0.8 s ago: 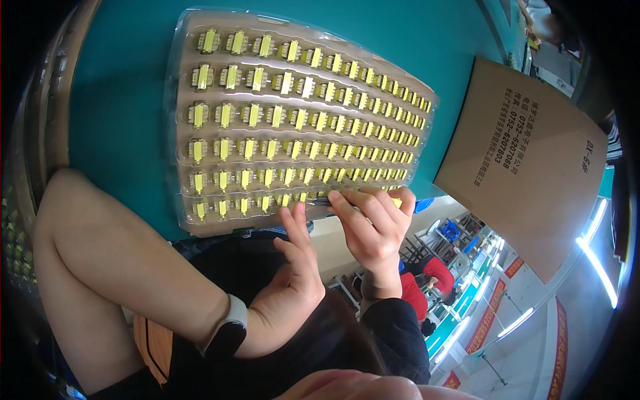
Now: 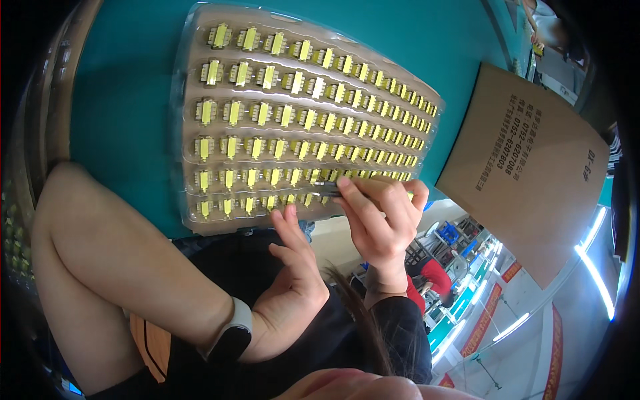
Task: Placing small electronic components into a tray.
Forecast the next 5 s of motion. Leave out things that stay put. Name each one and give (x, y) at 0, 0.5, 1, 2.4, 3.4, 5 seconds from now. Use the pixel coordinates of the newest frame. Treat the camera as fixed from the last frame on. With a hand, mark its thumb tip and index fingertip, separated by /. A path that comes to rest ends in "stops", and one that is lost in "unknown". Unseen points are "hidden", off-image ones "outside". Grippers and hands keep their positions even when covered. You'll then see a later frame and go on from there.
small metal snips with yellow handle: (334, 189) (326, 180) (339, 179) (347, 183) (340, 160) (343, 159)
right hand: (341, 202)/(342, 181) (342, 192)/(336, 170) (353, 191)/(348, 170) (359, 196)/(356, 174) (348, 175)/(351, 152) (352, 168)/(356, 153)

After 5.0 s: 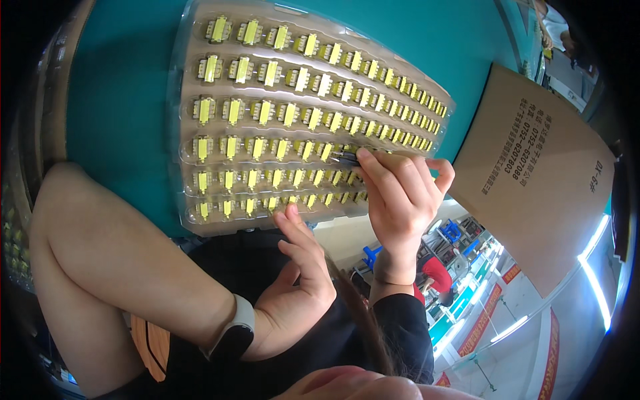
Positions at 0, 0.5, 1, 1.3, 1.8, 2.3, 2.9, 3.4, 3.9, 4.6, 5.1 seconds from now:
small metal snips with yellow handle: (353, 160) (362, 135) (362, 131) (380, 133) (368, 134) (374, 105) (380, 103) (376, 105) (377, 106) (383, 72) (389, 75)
right hand: (361, 169)/(366, 155) (367, 147)/(374, 129) (370, 143)/(377, 127) (377, 143)/(383, 128) (373, 145)/(379, 132) (377, 118)/(387, 103) (383, 112)/(390, 96) (383, 113)/(387, 100) (384, 114)/(389, 103) (389, 82)/(396, 66) (391, 82)/(400, 71)

